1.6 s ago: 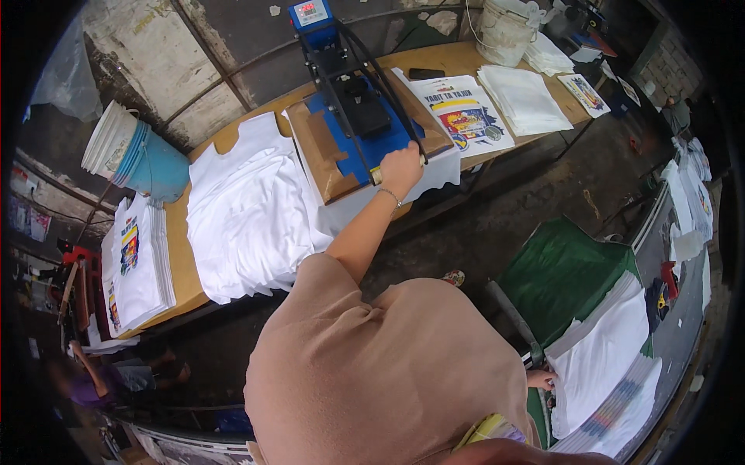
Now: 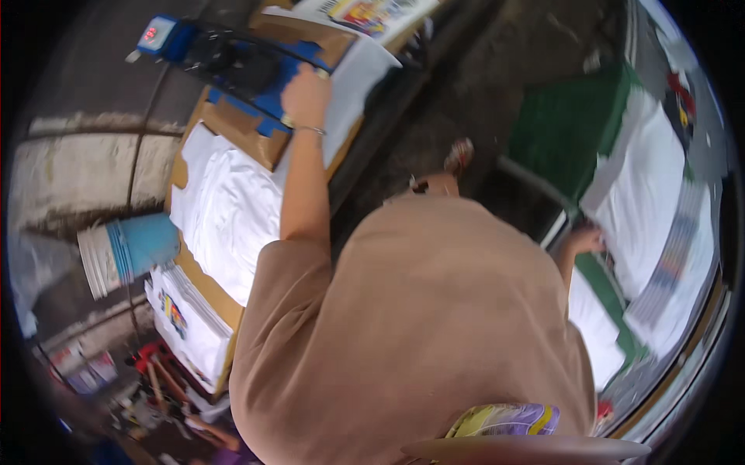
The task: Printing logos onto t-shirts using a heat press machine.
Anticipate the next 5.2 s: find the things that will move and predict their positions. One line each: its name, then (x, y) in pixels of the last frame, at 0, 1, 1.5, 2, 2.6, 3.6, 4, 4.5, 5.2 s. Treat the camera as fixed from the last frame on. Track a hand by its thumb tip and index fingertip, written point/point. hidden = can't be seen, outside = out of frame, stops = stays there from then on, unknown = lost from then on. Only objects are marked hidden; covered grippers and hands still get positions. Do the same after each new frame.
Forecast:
blue heat press with black handle: (250, 72) (265, 72) (264, 72) (263, 71) (261, 71) (263, 64) stops
left hand: (320, 76)/(305, 77) (316, 76)/(292, 76) stops

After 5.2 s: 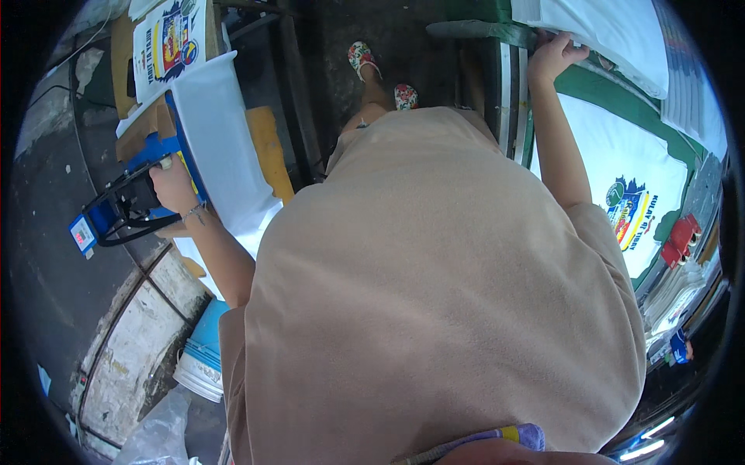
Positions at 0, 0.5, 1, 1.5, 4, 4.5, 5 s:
blue heat press with black handle: (140, 186) (146, 189) (164, 182) (183, 155) hidden hidden (90, 231)
white transfer sheet: hidden hidden hidden hidden (164, 70) outside outside
left hand: (174, 152)/(163, 168) (178, 152)/(169, 170) (191, 150)/(179, 164) (213, 155)/(196, 156) unknown
right hand: (563, 32)/(584, 39) (571, 37)/(592, 45) (573, 25)/(584, 30) (196, 137)/(164, 148) (165, 10)/(167, 11) outside outside

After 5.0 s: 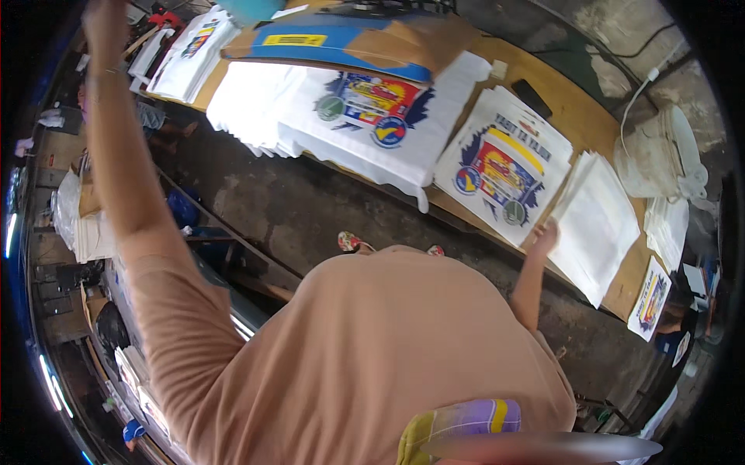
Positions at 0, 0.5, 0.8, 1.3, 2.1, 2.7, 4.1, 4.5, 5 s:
blue heat press with black handle: (343, 35) (395, 27) stops
white printed sleeveless shirt: (372, 116) (395, 119) (275, 141) (138, 283) (161, 414) (188, 387) (193, 345) (193, 345) hidden
plain white sleeveless shirt: (250, 105) (250, 105) (250, 105) (250, 105) (250, 105) (250, 105) (250, 105) (250, 105) (303, 98)
left hand: outside (295, 125)/(296, 127) (188, 164)/(199, 157) (158, 398)/(154, 391) outside (248, 447)/(251, 442) (242, 355)/(234, 362) (190, 241)/(187, 239) (203, 164)/(203, 159)
right hand: (552, 222)/(550, 221) (469, 195)/(470, 189) (376, 115)/(400, 98) (108, 145)/(107, 144) (102, 365)/(105, 367) (142, 332)/(147, 332) (195, 231)/(190, 231) (272, 80)/(277, 80) (379, 69)/(388, 71)

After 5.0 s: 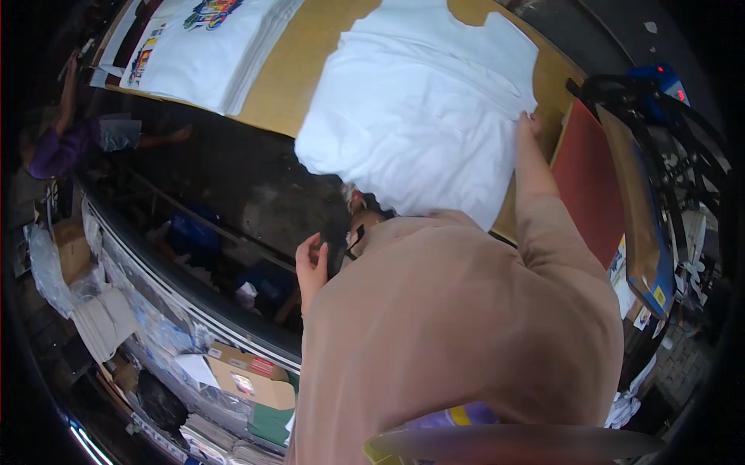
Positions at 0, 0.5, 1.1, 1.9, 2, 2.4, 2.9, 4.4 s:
plain white sleeveless shirt: (419, 116) (401, 81) (472, 168) (592, 304) (596, 287) (554, 234) (572, 235) (529, 208)
left hand: (325, 245)/(317, 233) (339, 46)/(337, 46) (373, 42)/(370, 39) (519, 193)/(510, 179) (530, 167)/(521, 154) (508, 142)/(498, 135) (511, 211)/(495, 208) (505, 161)/(506, 164)
right hand: (521, 110)/(527, 114) (541, 130)/(544, 134) (554, 300)/(559, 303) (618, 318)/(626, 315) (628, 295)/(635, 291) (606, 226)/(611, 222) (599, 275)/(600, 273) (598, 239)/(598, 229)

